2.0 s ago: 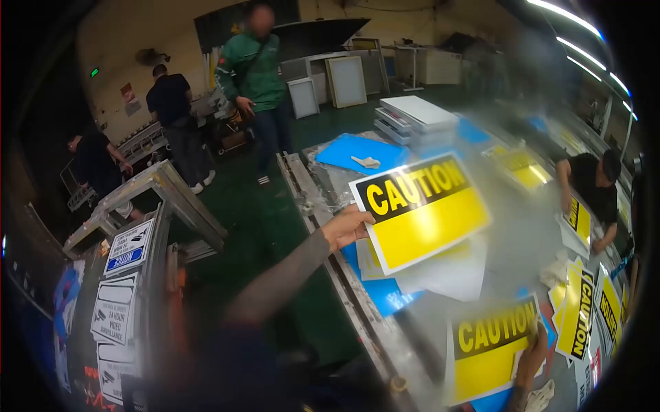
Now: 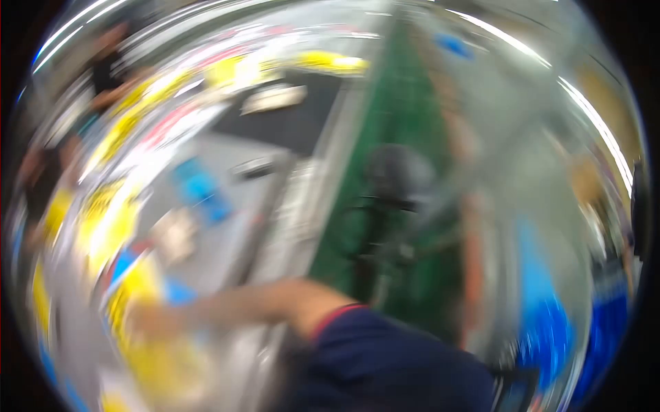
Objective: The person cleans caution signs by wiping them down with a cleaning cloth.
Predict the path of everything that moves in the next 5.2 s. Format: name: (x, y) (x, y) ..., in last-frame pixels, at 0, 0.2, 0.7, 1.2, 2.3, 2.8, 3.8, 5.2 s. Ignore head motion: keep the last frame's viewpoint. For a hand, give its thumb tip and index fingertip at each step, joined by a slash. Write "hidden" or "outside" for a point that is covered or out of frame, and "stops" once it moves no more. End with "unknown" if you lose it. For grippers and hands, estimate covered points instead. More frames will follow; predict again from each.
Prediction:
off-white cleaning cloth: (136, 319) (131, 325) (134, 338) (134, 334) (138, 387) (107, 303) (143, 358) (145, 396)
yellow caution sign: (155, 330) (143, 348) (142, 359) (143, 355) (134, 350) (153, 348) (144, 350) (131, 345)
left hand: (167, 399)/(163, 392) (149, 403)/(143, 395) (138, 408)/(128, 396) (143, 406)/(138, 398) (158, 395)/(147, 380) (162, 395)/(153, 382) (160, 395)/(152, 383) (165, 371)/(167, 365)
right hand: (151, 342)/(138, 343) (143, 340)/(123, 332) (149, 347)/(126, 338) (149, 345)/(126, 336) (155, 395)/(143, 396) (108, 310)/(98, 303) (162, 368)/(148, 367) (157, 397)/(139, 390)

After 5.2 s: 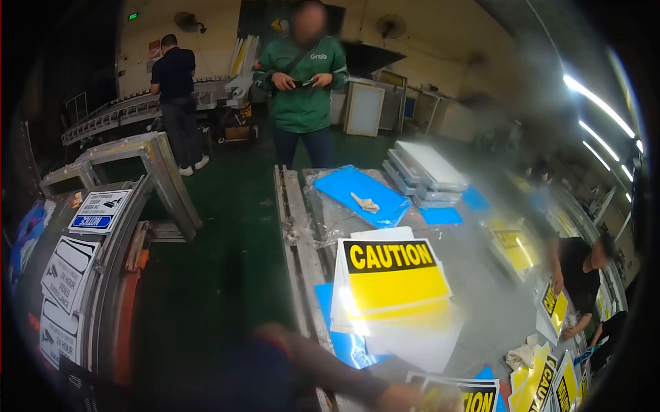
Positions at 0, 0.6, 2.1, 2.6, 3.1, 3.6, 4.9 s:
off-white cleaning cloth: (438, 398) (439, 395) outside outside outside outside (437, 409)
yellow caution sign: (464, 404) outside outside outside outside stops
left hand: (424, 408)/outside outside/(416, 411) outside (421, 409)/(421, 407) (422, 407)/(423, 407) (410, 405)/(417, 401) (435, 404)/(432, 409)
right hand: (430, 411)/(445, 395) outside/(428, 392) outside/(503, 409) outside outside outside outside/(427, 408)

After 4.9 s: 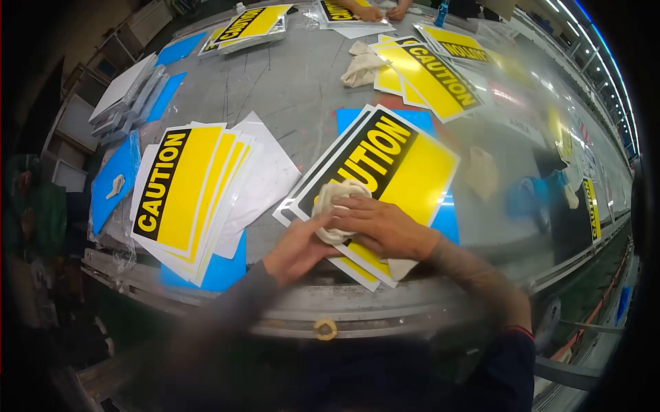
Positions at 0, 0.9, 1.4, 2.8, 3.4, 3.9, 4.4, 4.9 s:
off-white cleaning cloth: (340, 208) (392, 119) (438, 144) (383, 178) (392, 175) (336, 206) (359, 139) (372, 129)
yellow caution sign: (376, 191) (369, 191) (321, 172) (177, 189) stops
yellow caution sign: hidden hidden (383, 215) (366, 196) (367, 191) (374, 186) (370, 195) (374, 192)
left hand: (328, 210)/(343, 208) (327, 237)/(331, 225) (258, 238)/(257, 204) (283, 241)/(267, 216) (293, 206)/(290, 184) (304, 216)/(305, 194) (305, 214)/(310, 203) (310, 219)/(315, 207)
right hand: (355, 239)/(329, 221) (389, 133)/(389, 115) (432, 159)/(427, 143) (386, 197)/(375, 172) (387, 198)/(378, 174) (338, 248)/(320, 219) (359, 153)/(350, 133) (365, 152)/(359, 133)

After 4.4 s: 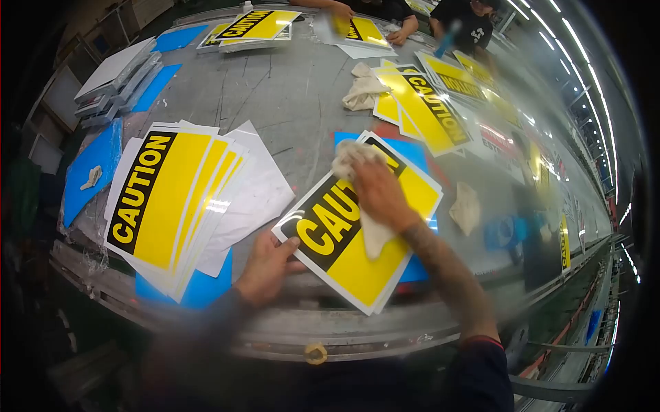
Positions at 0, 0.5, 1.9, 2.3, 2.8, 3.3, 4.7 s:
off-white cleaning cloth: (359, 167) (369, 157) (409, 173) (369, 191) (379, 148) (315, 224) (348, 217)
right hand: (357, 181)/(350, 160) (359, 179)/(355, 159) (402, 179)/(404, 160) (366, 205)/(360, 187) (365, 159)/(362, 143) (320, 252)/(299, 231) (344, 245)/(332, 220)

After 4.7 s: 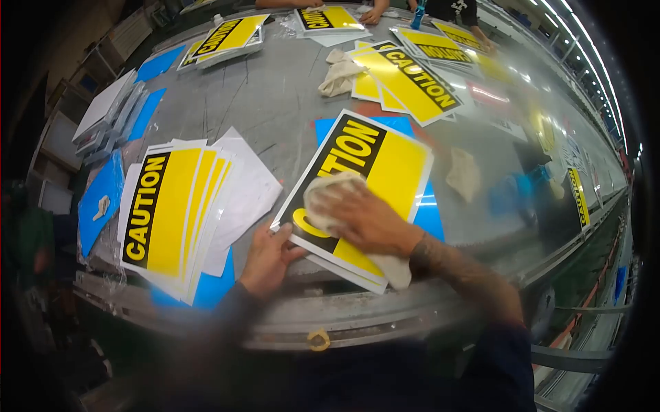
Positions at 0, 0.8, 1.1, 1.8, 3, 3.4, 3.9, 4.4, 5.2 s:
off-white cleaning cloth: (334, 200) (356, 118) (357, 116) (340, 161) (417, 151) (429, 187) (402, 195) (406, 196) (402, 189)
yellow caution sign: (356, 194) (352, 200) (351, 201) (351, 196) (154, 207) stops
left hand: (289, 224)/(297, 214) (292, 228)/(298, 215) (289, 229)/(297, 217) (290, 228)/(297, 216) (106, 248)/(104, 240) (179, 231)/(174, 217) (307, 241)/(278, 207) (283, 212)/(283, 213) (303, 209)/(307, 193)
right hand: (335, 228)/(318, 206) (343, 125)/(340, 111) (343, 125)/(339, 112) (339, 178)/(325, 166) (417, 145)/(410, 132) (430, 188)/(426, 168) (398, 218)/(388, 197) (409, 223)/(401, 199) (403, 201)/(395, 179)

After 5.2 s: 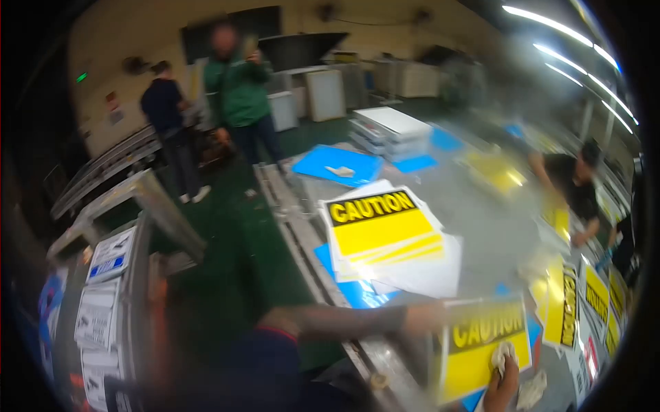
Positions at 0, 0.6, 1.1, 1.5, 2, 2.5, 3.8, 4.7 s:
off-white cleaning cloth: (503, 358) (508, 358) (530, 355) (475, 350) (474, 323) (522, 312) (507, 345) (478, 320)
yellow caution sign: (483, 345) (485, 340) (488, 341) (485, 346) (483, 355) stops
left hand: (464, 313)/(469, 310) (459, 321)/(464, 315) (453, 330)/(463, 321) (445, 337)/(452, 335) (449, 338)/(457, 329) (438, 341)/(446, 330) (447, 337)/(453, 328) (443, 342)/(458, 331)
right hand: (496, 366)/(506, 350) (499, 373)/(511, 356) (526, 350)/(535, 342) (459, 361)/(474, 342) (461, 338)/(473, 317) (515, 314)/(523, 304) (498, 354)/(508, 337) (467, 331)/(472, 313)

